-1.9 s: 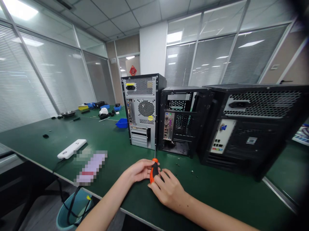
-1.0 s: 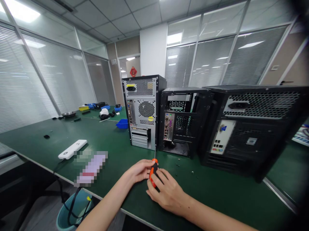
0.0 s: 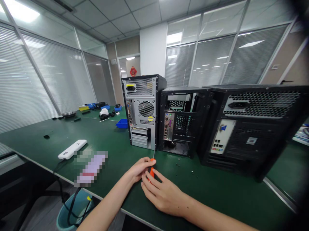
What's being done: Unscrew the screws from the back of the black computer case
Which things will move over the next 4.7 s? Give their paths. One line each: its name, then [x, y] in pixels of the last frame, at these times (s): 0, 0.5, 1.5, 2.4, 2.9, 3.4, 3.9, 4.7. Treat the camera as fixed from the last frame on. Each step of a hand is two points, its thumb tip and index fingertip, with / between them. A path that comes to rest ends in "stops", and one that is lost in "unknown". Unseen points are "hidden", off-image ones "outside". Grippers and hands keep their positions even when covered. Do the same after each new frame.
left hand: [156, 161]/[150, 164] [157, 163]/[149, 164] [153, 154]/[150, 162] [152, 156]/[157, 164] [153, 159]/[159, 165] [154, 163]/[160, 167] [155, 163]/[159, 166] [156, 162]/[155, 164]
right hand: [149, 195]/[143, 185] [148, 197]/[142, 188] [149, 195]/[145, 188] [150, 191]/[148, 187] [152, 191]/[151, 188] [152, 190]/[152, 191] [151, 189]/[153, 191] [151, 187]/[153, 187]

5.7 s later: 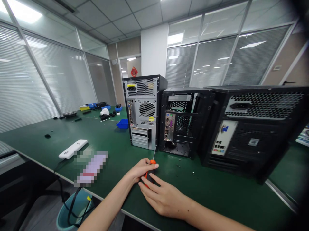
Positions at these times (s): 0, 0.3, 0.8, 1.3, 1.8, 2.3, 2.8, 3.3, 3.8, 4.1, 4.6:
left hand: [159, 165]/[151, 165] [159, 165]/[152, 165] [157, 158]/[157, 167] [154, 156]/[157, 166] [154, 158]/[158, 167] [154, 160]/[159, 166] [154, 162]/[160, 167] [155, 165]/[161, 168] [157, 165]/[160, 166] [156, 165]/[159, 166] [155, 162]/[156, 165]
right hand: [148, 199]/[142, 191] [148, 199]/[143, 192] [150, 197]/[145, 191] [150, 195]/[145, 188] [151, 194]/[147, 188] [153, 191]/[151, 191] [152, 190]/[153, 192] [152, 188]/[154, 191] [152, 186]/[155, 191] [151, 187]/[154, 190] [151, 192]/[145, 184]

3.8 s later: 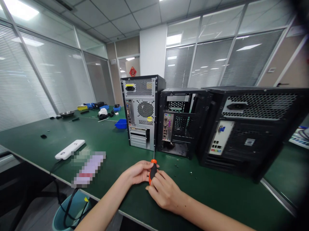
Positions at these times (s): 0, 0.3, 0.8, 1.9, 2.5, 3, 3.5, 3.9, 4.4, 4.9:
left hand: [155, 165]/[158, 166] [154, 165]/[157, 166] [153, 163]/[154, 165] [156, 164]/[150, 164] [156, 165]/[148, 165] [156, 163]/[152, 164] [156, 161]/[155, 166] [156, 161]/[156, 167] stops
right hand: [150, 187]/[153, 191] [149, 188]/[152, 190] [149, 192]/[143, 185] [147, 195]/[142, 188] [146, 194]/[140, 185] [147, 193]/[141, 185] [148, 192]/[142, 185] [149, 191]/[143, 183] [150, 190]/[145, 184] [150, 189]/[149, 188]

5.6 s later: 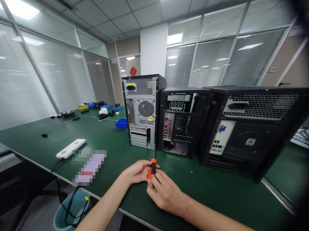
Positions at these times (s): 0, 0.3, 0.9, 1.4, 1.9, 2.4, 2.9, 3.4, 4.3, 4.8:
left hand: [152, 163]/[159, 167] [153, 164]/[159, 167] [155, 163]/[156, 166] [154, 161]/[154, 165] [155, 161]/[153, 165] [155, 160]/[152, 165] [155, 160]/[149, 165] [156, 159]/[149, 164] [154, 158]/[152, 165] [151, 155]/[153, 164]
right hand: [151, 186]/[151, 188] [151, 186]/[152, 189] [152, 186]/[154, 189] [152, 184]/[149, 180] [148, 194]/[142, 187] [149, 194]/[145, 187] [149, 192]/[144, 184] [148, 192]/[142, 182] [150, 191]/[142, 183] [150, 190]/[143, 182]

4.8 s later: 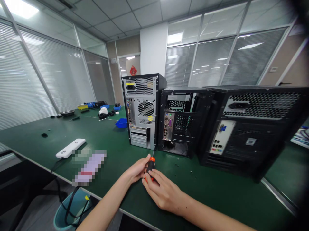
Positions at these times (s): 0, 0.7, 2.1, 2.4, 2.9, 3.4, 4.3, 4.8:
left hand: [151, 154]/[153, 164] [151, 156]/[153, 164] [153, 163]/[157, 165] stops
right hand: [150, 189]/[143, 181] [152, 186]/[145, 179] [151, 186]/[151, 185] [152, 186]/[149, 183] [152, 186]/[148, 181] [151, 187]/[142, 178] stops

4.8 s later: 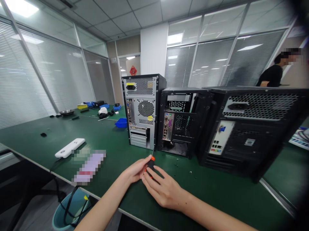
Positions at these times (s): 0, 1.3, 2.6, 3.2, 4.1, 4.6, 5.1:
right hand: [151, 189]/[142, 180] [151, 188]/[145, 181] [152, 185]/[147, 181] [153, 185]/[151, 183] [151, 188]/[144, 179] [148, 194]/[140, 187] [148, 192]/[140, 184]

